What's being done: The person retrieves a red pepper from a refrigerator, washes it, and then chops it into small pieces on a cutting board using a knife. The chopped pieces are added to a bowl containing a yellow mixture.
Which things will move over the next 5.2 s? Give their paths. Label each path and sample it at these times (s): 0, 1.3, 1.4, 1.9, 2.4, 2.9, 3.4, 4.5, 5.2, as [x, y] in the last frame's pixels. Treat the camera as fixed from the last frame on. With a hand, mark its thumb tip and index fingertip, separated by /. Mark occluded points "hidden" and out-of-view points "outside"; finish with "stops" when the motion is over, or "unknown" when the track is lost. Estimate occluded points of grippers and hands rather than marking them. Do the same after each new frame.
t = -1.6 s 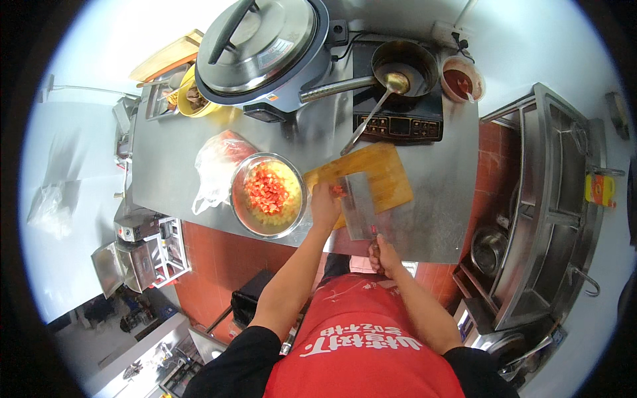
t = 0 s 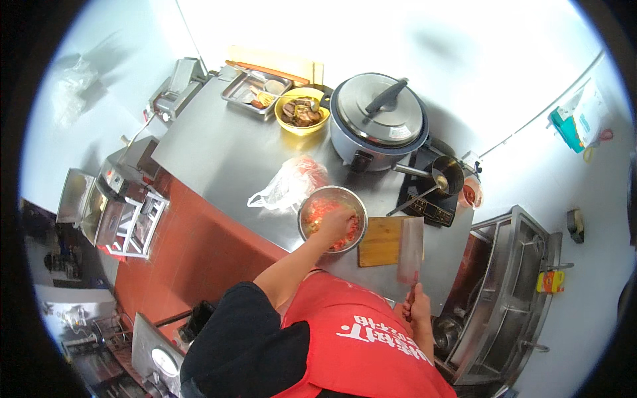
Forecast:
steel cleaver: [410, 254] [429, 270] [425, 265] [418, 242] [416, 234] [439, 255] [416, 255] [397, 244] [404, 267]
carrot: hidden hidden hidden [276, 190] [257, 195] [398, 227] [377, 252] [393, 248] [370, 263]
left hand: [349, 226]/[352, 219] [317, 169]/[313, 168] [308, 168]/[303, 170] [286, 190]/[274, 193] [250, 185]/[244, 190] [367, 225]/[364, 226] [358, 261]/[356, 268] [389, 249]/[392, 238] [342, 266]/[341, 265]
right hand: [421, 282]/[408, 299] [437, 303]/[426, 317] [433, 295]/[422, 310] [434, 271]/[422, 288] [434, 260]/[426, 277] [448, 282]/[444, 297] [428, 279]/[425, 290] [408, 267]/[407, 277] [421, 280]/[416, 288]

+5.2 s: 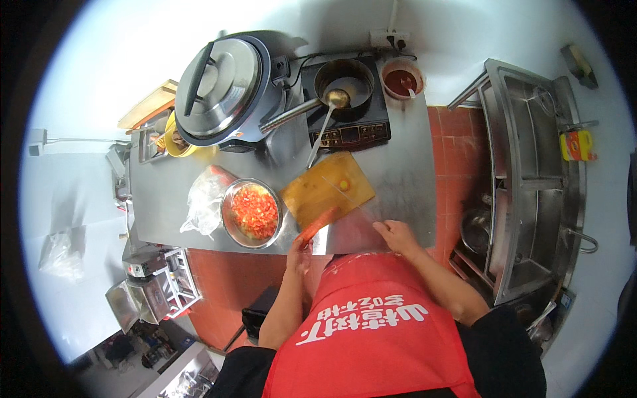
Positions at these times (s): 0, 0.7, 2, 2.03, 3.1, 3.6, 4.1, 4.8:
steel cleaver: [352, 215] [342, 212] [360, 223] [362, 223] [397, 208] [362, 194] [345, 214] [386, 212]
carrot: [317, 227] [318, 230] [300, 199] [299, 198] [292, 203] stops
small round carrot end: [343, 185] [343, 185] [343, 185] [343, 185] [338, 196] [292, 312] [259, 336] hidden
left hand: [301, 237]/[302, 235] [307, 238]/[311, 235] [292, 214]/[298, 211] [294, 215]/[300, 212] [343, 195]/[341, 195] [281, 313]/[285, 314] [248, 349]/[257, 344] [318, 248]/[315, 235]
right hand: [376, 225]/[383, 230] [366, 232]/[380, 236] [388, 229]/[396, 235] [390, 230]/[398, 235] [419, 235]/[423, 240] [393, 221]/[407, 218] [375, 236]/[385, 249] [408, 244]/[413, 250]

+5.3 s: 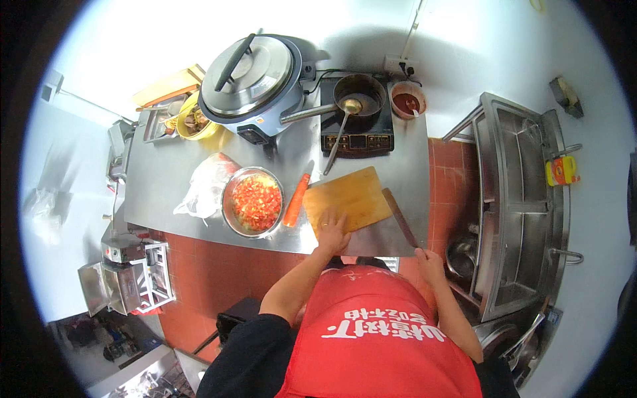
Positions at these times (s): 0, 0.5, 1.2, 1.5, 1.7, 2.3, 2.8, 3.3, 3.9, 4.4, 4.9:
steel cleaver: [401, 220] [374, 225] [408, 225] [398, 220] [376, 225] [362, 217] [353, 209] [402, 218] [393, 213] [380, 213] [362, 213]
carrot: [296, 201] [311, 197] [352, 203] [351, 205] [350, 213] [355, 210] [352, 211] [372, 219] [323, 193] [333, 208] [348, 211]
tapered carrot half: hidden hidden hidden hidden hidden hidden [367, 202] [373, 206] [314, 181] [305, 183] [305, 183]
left hand: [347, 235]/[344, 212] [314, 204]/[317, 180] [343, 217]/[348, 197] [334, 220]/[342, 202] [337, 231]/[332, 215] [341, 228]/[336, 216] [342, 229]/[337, 216] [373, 227]/[371, 211] [324, 197]/[319, 187] [338, 213]/[328, 210] [347, 213]/[343, 219]
right hand: [418, 250]/[419, 258] [379, 249]/[377, 254] [407, 253]/[398, 260] [400, 247]/[396, 251] [391, 254]/[392, 262] [383, 245]/[389, 255] [369, 231]/[373, 236] [408, 250]/[408, 259] [406, 245]/[408, 253] [397, 241]/[402, 251] [383, 237]/[389, 248]

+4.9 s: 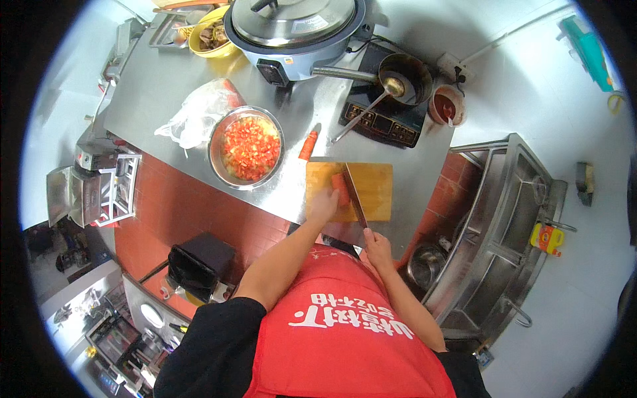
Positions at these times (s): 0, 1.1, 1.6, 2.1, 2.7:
steel cleaver: [354, 197] [349, 205] [341, 190] [355, 191] [342, 199]
right hand: [367, 230]/[368, 241] [358, 240]/[359, 249] [348, 219]/[351, 227] [364, 224]/[364, 235] [358, 232]/[358, 243]

